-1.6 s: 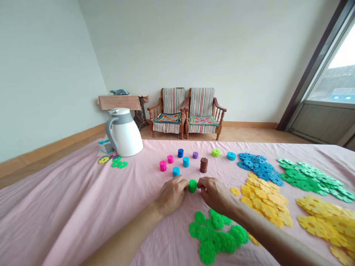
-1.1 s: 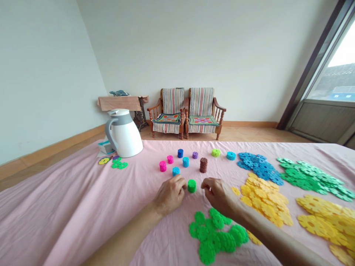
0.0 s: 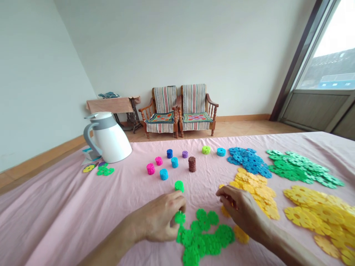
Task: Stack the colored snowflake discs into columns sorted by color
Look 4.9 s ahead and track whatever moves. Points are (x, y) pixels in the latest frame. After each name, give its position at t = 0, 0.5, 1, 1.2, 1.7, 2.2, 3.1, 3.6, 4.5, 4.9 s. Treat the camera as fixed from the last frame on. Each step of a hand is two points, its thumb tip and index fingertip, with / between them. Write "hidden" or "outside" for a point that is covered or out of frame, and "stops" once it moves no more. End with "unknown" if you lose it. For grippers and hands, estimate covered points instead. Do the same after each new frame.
green snowflake disc: (180, 218) (179, 183) (179, 184) (179, 184) (179, 184) hidden hidden hidden hidden hidden
green snowflake disc: (201, 215) (201, 215) (201, 215) (201, 215) (198, 218) (182, 188) (179, 183) (179, 183) hidden hidden
green snowflake disc: (204, 223) (204, 223) (204, 223) (204, 223) (204, 223) (204, 223) (204, 223) (201, 223) (179, 185) (179, 182)
left hand: (173, 225)/(183, 218) (175, 187)/(180, 183) (191, 218)/(204, 214) (195, 219)/(211, 218) (191, 225)/(199, 220) (178, 194)/(185, 192) (199, 238)/(205, 226) (199, 231)/(203, 225) (180, 189)/(183, 186) (191, 232)/(198, 227)

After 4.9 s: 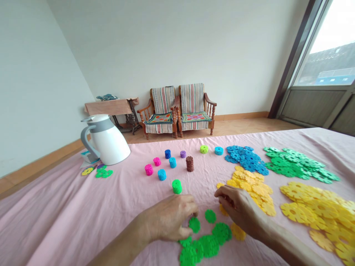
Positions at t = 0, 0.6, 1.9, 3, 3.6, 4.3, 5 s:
green snowflake disc: (194, 224) (177, 186) (176, 183) hidden hidden hidden hidden
green snowflake disc: (184, 237) (184, 237) (185, 236) (176, 183) (176, 183) hidden hidden
green snowflake disc: (177, 234) (177, 234) (177, 234) (177, 234) (178, 234) (176, 183) (176, 182)
left hand: (189, 231)/(195, 226) (173, 191)/(179, 189) (180, 249)/(188, 238) (169, 191)/(175, 189) (169, 244)/(177, 239) (173, 187)/(175, 182) outside/(190, 255)
right hand: (222, 198)/(217, 203) (221, 198)/(217, 203) (221, 198)/(217, 202) (222, 199)/(217, 203) (222, 198)/(217, 203) (222, 198)/(217, 203) (233, 229)/(221, 220)

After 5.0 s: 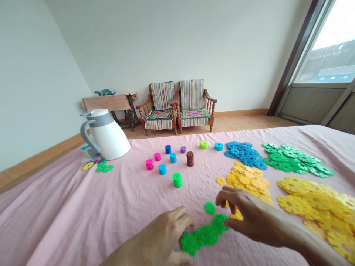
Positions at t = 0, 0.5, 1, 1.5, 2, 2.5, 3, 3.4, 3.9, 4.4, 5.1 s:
bunch of green snowflake discs: (204, 236) (194, 231) (188, 209) stops
green snowflake disc: hidden hidden hidden (170, 197) (176, 176) (176, 176) (176, 176) hidden hidden hidden hidden
green snowflake disc: hidden hidden hidden hidden (180, 200) (180, 200) (178, 196) (176, 175) (177, 175) (177, 175) hidden
green snowflake disc: hidden hidden hidden hidden hidden hidden hidden (181, 201) (181, 201) (180, 203) (176, 174)
left hand: outside/(191, 243) (186, 244)/(189, 239) (171, 215)/(175, 207) (167, 204)/(170, 196) (175, 179)/(176, 174) (176, 202)/(186, 200) (176, 202)/(183, 197) (175, 179)/(179, 174) (179, 195)/(184, 194) (179, 209)/(187, 205) (176, 178)/(178, 173)
right hand: (232, 219)/(221, 212) (209, 229)/(203, 230) (209, 188)/(205, 190) (213, 183)/(209, 186) (212, 184)/(208, 188) (212, 185)/(208, 189) stops

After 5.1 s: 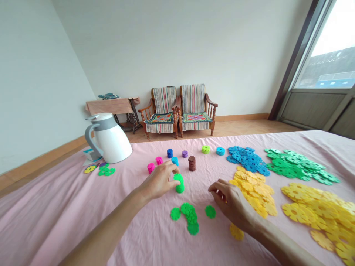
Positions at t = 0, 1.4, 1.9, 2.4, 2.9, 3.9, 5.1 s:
green snowflake disc: (185, 208) (179, 181) (179, 180) (179, 180) (179, 180) hidden hidden
green snowflake disc: hidden (185, 208) (185, 208) (185, 208) (183, 210) (178, 178) hidden
green snowflake disc: hidden hidden hidden hidden hidden (186, 210) (178, 177)
left hand: (179, 183)/(180, 178) (181, 189)/(185, 179) (177, 186)/(185, 178) (181, 198)/(186, 195) (184, 218)/(191, 211) (178, 183)/(179, 177) (178, 181)/(179, 175)

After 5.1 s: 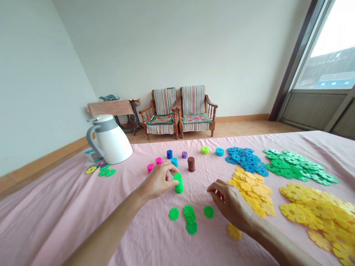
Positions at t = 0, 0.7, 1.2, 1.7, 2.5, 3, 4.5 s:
green snowflake disc: (188, 211) (188, 211) (186, 211) (185, 205) (177, 179) (177, 179) hidden
green snowflake disc: hidden hidden hidden (188, 213) (188, 213) (188, 211) (178, 179)
left hand: (177, 182)/(178, 175) (185, 217)/(195, 207) (186, 222)/(194, 213) (180, 211)/(186, 206) (177, 181)/(179, 176) (185, 222)/(195, 216) (178, 181)/(180, 178)

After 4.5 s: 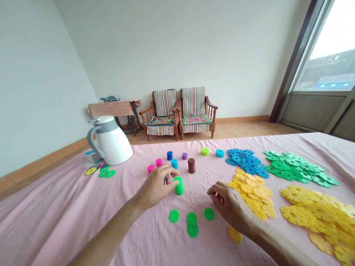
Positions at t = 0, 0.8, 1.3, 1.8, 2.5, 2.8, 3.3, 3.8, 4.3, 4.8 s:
green snowflake disc: (192, 219) (189, 214) (178, 179) (178, 180) (178, 181) (178, 180) (178, 181) (177, 180) (177, 180) hidden
green snowflake disc: (192, 230) (192, 230) (192, 230) (192, 230) (192, 230) (192, 230) (192, 230) (192, 230) (191, 224) (178, 181)
left hand: (179, 183)/(180, 180) (184, 219)/(192, 214) (176, 183)/(179, 179) (162, 192)/(169, 197) (169, 198)/(178, 203) (170, 197)/(178, 202) (170, 195)/(178, 200) (191, 241)/(197, 225) (187, 230)/(195, 228) (178, 182)/(182, 179)
right hand: (214, 195)/(210, 200) (213, 195)/(210, 200) (214, 195)/(210, 201) (212, 194)/(207, 196) (192, 179)/(184, 184) (190, 180)/(186, 186) (191, 182)/(186, 188) (211, 188)/(203, 188) (231, 187)/(224, 186) (232, 186)/(225, 186)

